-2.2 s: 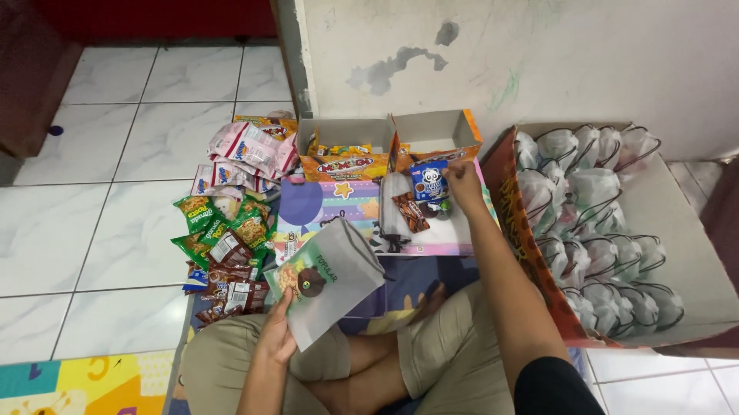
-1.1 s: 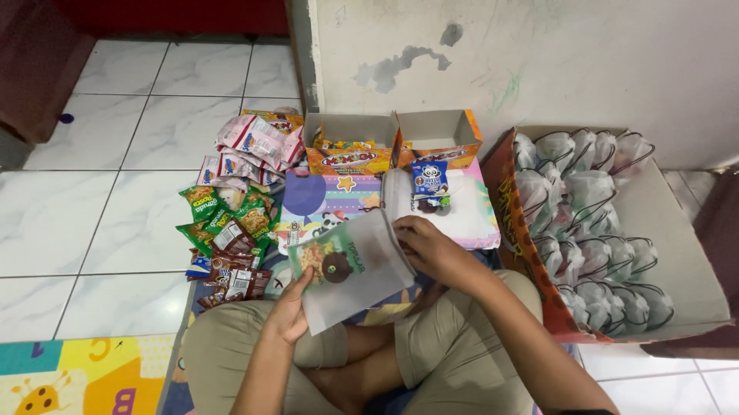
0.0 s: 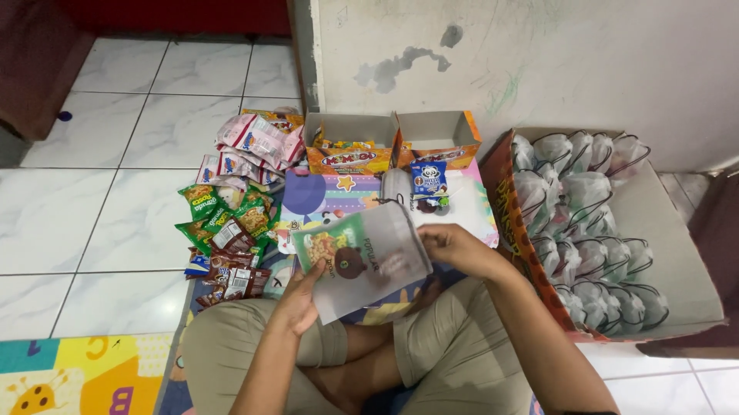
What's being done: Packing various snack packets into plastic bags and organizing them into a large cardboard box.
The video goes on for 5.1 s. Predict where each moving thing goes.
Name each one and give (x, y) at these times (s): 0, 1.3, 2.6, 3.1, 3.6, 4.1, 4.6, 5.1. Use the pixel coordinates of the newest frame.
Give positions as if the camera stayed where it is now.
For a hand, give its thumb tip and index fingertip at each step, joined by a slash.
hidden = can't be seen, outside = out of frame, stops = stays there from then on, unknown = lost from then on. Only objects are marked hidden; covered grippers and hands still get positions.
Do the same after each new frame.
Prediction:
frosted drawstring bag with bear print: (363, 261) (381, 271) (355, 285) (349, 270) (371, 275) (390, 288) stops
small brown snack packet: (393, 261) (348, 301) (318, 263) (315, 257) (335, 253) hidden hidden hidden
blue Hello Panda packet: (428, 178) (428, 178) (429, 175) (438, 172) (410, 247) (388, 282) (378, 287) (375, 296)
left hand: (322, 262)/(330, 255) (345, 256)/(347, 260) (312, 281)/(329, 277) (303, 267)/(327, 261) (327, 269)/(350, 265) (346, 282)/(360, 272) (348, 284)/(365, 271) (350, 285)/(351, 265)
right hand: (415, 253)/(399, 242) (407, 280)/(388, 262) (439, 176)/(442, 165) (445, 176)/(451, 164) (425, 250)/(426, 238) (416, 284)/(402, 266) (399, 290)/(390, 276) (391, 287)/(386, 277)

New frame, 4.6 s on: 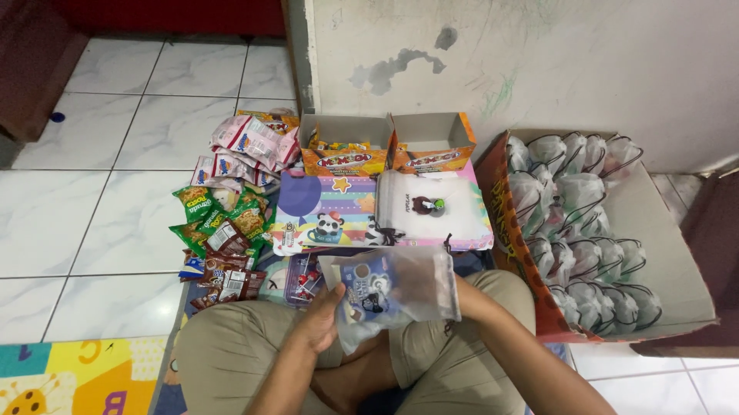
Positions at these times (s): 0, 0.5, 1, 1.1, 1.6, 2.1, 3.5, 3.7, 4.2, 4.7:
frosted drawstring bag with bear print: (388, 294) (388, 295) (382, 292) (384, 290) (347, 273) (329, 310) (376, 260) (378, 265) (369, 249) (361, 253)
blue Hello Panda packet: (372, 290) (369, 299) (359, 283) (360, 277) hidden hidden (337, 254) (345, 255) (327, 252) (322, 261)
green lollipop: (439, 204) (439, 204) (439, 204) (439, 204) (439, 204) (437, 201) hidden hidden (373, 279) (368, 274)
left hand: (341, 288)/(360, 274) (344, 289)/(345, 268) (340, 286)/(344, 266) (347, 282)/(342, 264) (307, 274)/(336, 275) (287, 281)/(328, 274) (335, 255)/(335, 251) (347, 251)/(348, 249) (328, 250)/(337, 248) (315, 263)/(313, 242)
right hand: (393, 293)/(384, 279) (385, 290)/(380, 280) (395, 292)/(382, 286) (396, 288)/(381, 281) (427, 236)/(411, 229) (435, 204)/(435, 194) (433, 268)/(414, 266) (399, 299)/(384, 278) (416, 268)/(405, 269) (403, 246)/(409, 192)

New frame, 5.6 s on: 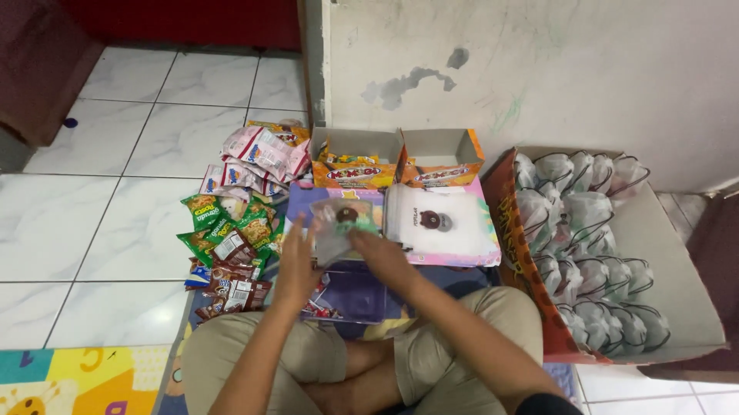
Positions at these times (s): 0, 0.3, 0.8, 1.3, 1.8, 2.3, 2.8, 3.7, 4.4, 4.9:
left hand: (321, 267)/(312, 219) (326, 277)/(341, 248) (328, 269)/(339, 242) (322, 271)/(338, 241) (314, 279)/(309, 270) (305, 274)/(302, 275) (313, 278)/(309, 275) (264, 277)/(259, 277) (340, 274)/(348, 238) (343, 262)/(349, 244)
right hand: (360, 250)/(351, 238) (359, 266)/(347, 252) (355, 256)/(344, 246) (360, 256)/(346, 243) (385, 265)/(386, 256) (388, 264)/(393, 265) (383, 272)/(387, 266) (420, 262)/(423, 263) (347, 266)/(341, 232) (343, 268)/(341, 232)

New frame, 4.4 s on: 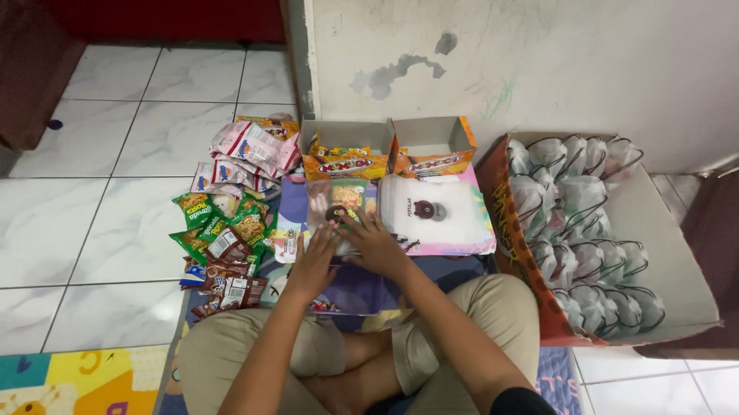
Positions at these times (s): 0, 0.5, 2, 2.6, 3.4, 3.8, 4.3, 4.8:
frosted drawstring bag with bear print: (339, 212) (342, 211) (667, 234) (624, 198) (598, 200) (608, 191) stops
blue Hello Panda packet: hidden hidden (637, 227) (600, 201) (575, 203) hidden hidden hidden
frosted drawstring bag with bear print: (430, 211) (430, 211) (430, 211) (430, 211) (430, 211) (430, 211) (428, 208) (405, 202)
left hand: (334, 270)/(341, 233) (338, 257)/(342, 239) (557, 253)/(568, 249) (546, 250)/(557, 241) (568, 247)/(572, 231) (533, 255)/(543, 247) (338, 295)/(350, 282) (327, 291)/(339, 277)
right hand: (341, 261)/(334, 227) (337, 263)/(334, 227) (668, 243)/(670, 255) (628, 205)/(629, 215) (586, 214)/(598, 222) (615, 216)/(627, 203) (392, 231)/(407, 202) (401, 209)/(403, 194)

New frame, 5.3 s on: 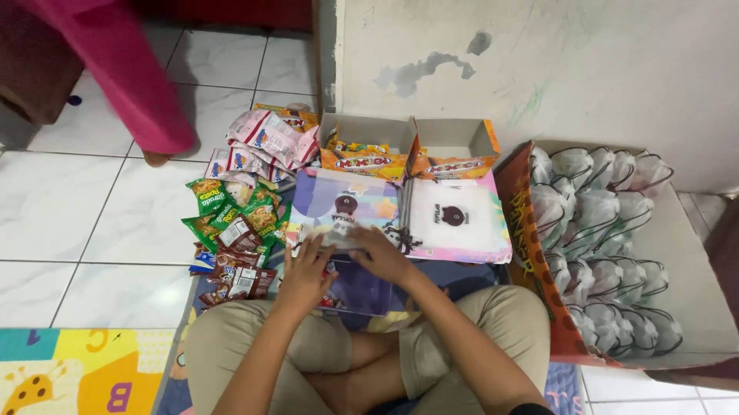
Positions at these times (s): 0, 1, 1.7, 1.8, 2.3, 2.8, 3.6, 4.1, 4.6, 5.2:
brown Hello Panda packet: (239, 235) (242, 240) (327, 270) (334, 268) (345, 278) (367, 262) (367, 265) (428, 214) (448, 182) (448, 191)
green Garuda Rosta packet: hidden hidden (222, 228) (222, 228) (222, 228) (222, 228) (222, 228) (222, 228) (237, 213) (255, 222)
left hand: (336, 272)/(334, 246) (246, 246)/(237, 225) (333, 325)/(308, 272) (307, 292)/(302, 260) (337, 248)/(338, 250) (346, 264)/(347, 269) (347, 264)/(344, 271) (312, 259)/(316, 256) (250, 216)/(241, 198) (243, 232)/(224, 227)
right hand: (345, 254)/(342, 239) (371, 262)/(356, 253) (343, 266)/(344, 242) (352, 264)/(353, 240) (362, 264)/(360, 256) (390, 248)/(388, 242) (388, 267)/(400, 232) (432, 215)/(439, 205) (450, 185)/(457, 177) (444, 232)/(445, 209)

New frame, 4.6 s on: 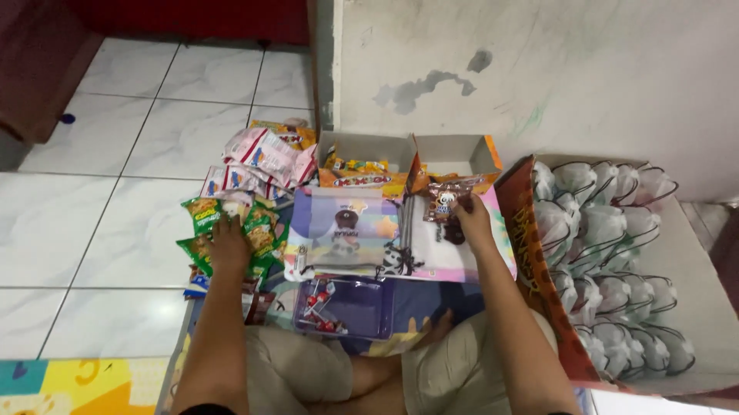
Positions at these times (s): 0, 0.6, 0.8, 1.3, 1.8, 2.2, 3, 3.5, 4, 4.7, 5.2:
green Garuda Rosta packet: (231, 236) (248, 249) (298, 294) (356, 324) (365, 313) (375, 314) (440, 225) stops
small yellow Momogi packet: hidden hidden hidden hidden hidden hidden hidden hidden (338, 157) (376, 304) (432, 271)
left hand: (245, 237)/(236, 219) (237, 258)/(217, 253) (281, 308)/(270, 299) (315, 309)/(314, 319) (336, 323)/(336, 303) (348, 338)/(343, 360) (349, 285)/(349, 267) (345, 283)/(347, 261) (344, 284)/(335, 252) (343, 299)/(358, 291) (354, 297)/(367, 288)
right hand: (450, 205)/(457, 196) (445, 255)/(446, 232) (359, 282)/(358, 257) (385, 283)/(387, 297) (402, 271)/(402, 289) (407, 263)/(413, 285) (430, 197)/(431, 192) (338, 152)/(338, 139) (356, 156)/(345, 148) (401, 278)/(397, 284) (462, 264)/(457, 264)

